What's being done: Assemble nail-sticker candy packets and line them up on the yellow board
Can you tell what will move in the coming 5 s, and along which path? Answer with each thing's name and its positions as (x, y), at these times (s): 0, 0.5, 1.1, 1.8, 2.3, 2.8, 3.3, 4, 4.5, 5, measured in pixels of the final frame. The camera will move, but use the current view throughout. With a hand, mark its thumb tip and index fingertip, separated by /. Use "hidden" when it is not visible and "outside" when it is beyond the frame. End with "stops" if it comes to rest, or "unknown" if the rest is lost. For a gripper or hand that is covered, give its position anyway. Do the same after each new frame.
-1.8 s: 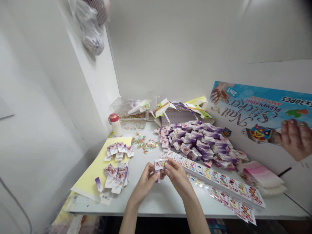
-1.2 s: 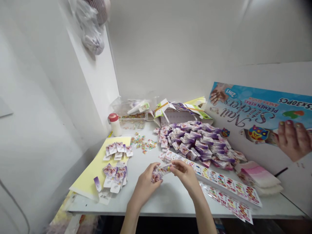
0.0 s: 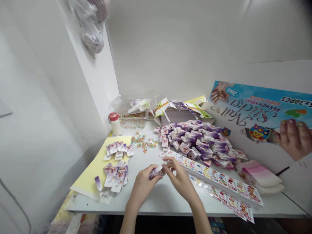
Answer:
small purple floral box: (156, 172) (156, 171) (155, 171) (156, 177) (156, 177) (158, 178) (160, 179) (156, 178) (157, 177) (166, 176)
left hand: (161, 177)/(162, 172) (163, 173)/(164, 167) (160, 173)/(158, 162) (161, 176)/(158, 170) (161, 175)/(157, 164) (163, 176)/(160, 170) (164, 178)/(161, 172) (161, 175)/(158, 170) (159, 171)/(157, 168) (170, 189)/(164, 166)
right hand: (165, 168)/(162, 161) (163, 169)/(162, 170) (164, 168)/(161, 166) (161, 169)/(161, 168) (161, 172)/(160, 166) (165, 168)/(164, 169) (162, 171)/(162, 165) (160, 171)/(161, 169) (162, 171)/(157, 171) (166, 168)/(163, 167)

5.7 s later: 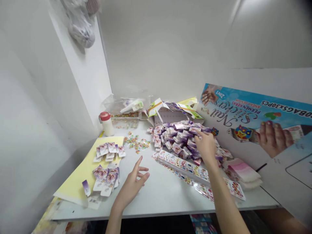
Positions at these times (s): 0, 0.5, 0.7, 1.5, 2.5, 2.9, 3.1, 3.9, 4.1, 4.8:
nail sticker strip: (197, 171) (197, 171) (197, 170) (160, 167) (156, 164) (146, 190) (156, 191) (126, 165) (123, 163) (136, 169)
left hand: (147, 172)/(141, 156) (149, 174)/(146, 161) (151, 174)/(150, 163) (159, 171)/(159, 179) (155, 172)/(159, 174) (150, 173)/(151, 173) (153, 178)/(148, 174) (133, 166)/(131, 164) (132, 162)/(133, 161) (138, 166)/(137, 158)
right hand: (196, 137)/(195, 131) (192, 173)/(190, 176) (194, 167)/(191, 170) (163, 171)/(159, 170) (159, 169)/(159, 171) (162, 173)/(151, 173) (156, 172)/(148, 173) (140, 158)/(138, 158) (145, 159)/(142, 159) (145, 166)/(143, 164)

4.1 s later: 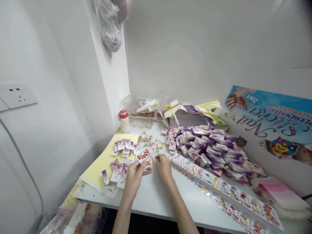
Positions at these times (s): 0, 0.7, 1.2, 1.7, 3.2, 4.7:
small purple floral box: hidden (128, 170) (127, 169) (138, 158) (159, 175) (161, 179)
nail sticker strip: (146, 159) (154, 166) (161, 166) (162, 165) hidden hidden
left hand: (149, 160)/(149, 159) (153, 165)/(152, 158) (138, 170)/(132, 159) (141, 164)/(137, 152) (168, 177)/(164, 174) (166, 176)/(164, 172)
right hand: (159, 159)/(155, 159) (160, 166)/(158, 165) (164, 166)/(163, 166) (165, 165)/(163, 164) (168, 172)/(163, 172) (167, 173)/(162, 171)

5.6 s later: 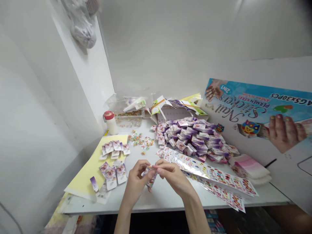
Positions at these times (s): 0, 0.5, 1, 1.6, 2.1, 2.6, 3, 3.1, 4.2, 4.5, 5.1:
small purple floral box: (151, 176) (185, 132) hidden hidden hidden hidden hidden hidden hidden hidden hidden
nail sticker strip: (206, 171) (206, 171) (201, 168) (184, 157) (163, 192) (143, 149) (143, 172) (140, 167) (136, 160) (141, 162) (151, 168)
small green wrapped candy: hidden hidden hidden hidden hidden hidden hidden hidden (156, 155) (155, 162) (154, 169)
left hand: (153, 171)/(150, 166) (151, 166)/(142, 151) (151, 166)/(144, 152) (168, 173)/(163, 156) (150, 166)/(155, 161) (148, 162)/(148, 159) (134, 163)/(132, 157) (134, 162)/(133, 158) (138, 161)/(136, 157) (144, 166)/(144, 164) (139, 166)/(136, 157)
right hand: (156, 171)/(154, 173) (187, 132)/(186, 130) (188, 162)/(184, 158) (187, 155)/(184, 155) (168, 170)/(158, 176) (154, 154)/(151, 158) (144, 154)/(142, 152) (144, 155)/(142, 154) (158, 156)/(157, 155) (156, 160)/(154, 158) (154, 165)/(153, 163)

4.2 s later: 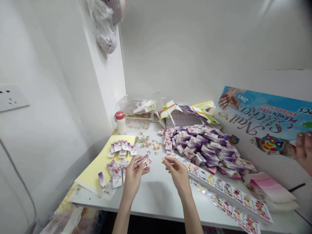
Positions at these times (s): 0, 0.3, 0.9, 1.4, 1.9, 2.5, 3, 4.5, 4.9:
small purple floral box: (126, 170) (126, 170) (126, 170) (126, 171) (148, 164) (159, 170) (165, 178) (161, 178) (162, 178)
nail sticker strip: (144, 161) (149, 164) (159, 172) (160, 171) (164, 168) (172, 169) (169, 169) hidden hidden
small green wrapped candy: (164, 160) (162, 166) (160, 173) (161, 172) (165, 169) (172, 169) (169, 168) hidden hidden
left hand: (146, 163)/(144, 159) (150, 168)/(150, 167) (146, 168)/(143, 159) (134, 174)/(129, 166) (152, 169)/(144, 154) (162, 177)/(160, 166) (167, 179)/(166, 182) (164, 177)/(166, 174) (165, 178)/(167, 176)
right hand: (165, 161)/(164, 159) (164, 165)/(162, 163) (161, 169)/(159, 167) (162, 168)/(161, 166) (166, 166)/(163, 163) (174, 166)/(170, 161) (168, 167)/(166, 165) (167, 172)/(165, 174) (167, 173)/(168, 175)

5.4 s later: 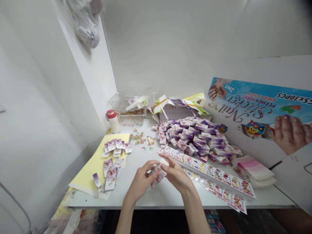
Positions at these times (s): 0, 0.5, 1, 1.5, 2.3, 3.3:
small purple floral box: (156, 174) (152, 175) (152, 176) (188, 119) hidden hidden
nail sticker strip: (206, 169) (206, 169) (206, 169) (206, 169) (203, 167) (164, 185)
left hand: (160, 171)/(160, 163) (155, 169)/(154, 165) (155, 167)/(154, 166) (148, 162)/(143, 151) (151, 166)/(150, 157) (158, 167)/(161, 157)
right hand: (162, 165)/(158, 157) (157, 166)/(156, 166) (159, 171)/(157, 172) (189, 121)/(185, 121) (196, 164)/(197, 170) (173, 171)/(166, 171)

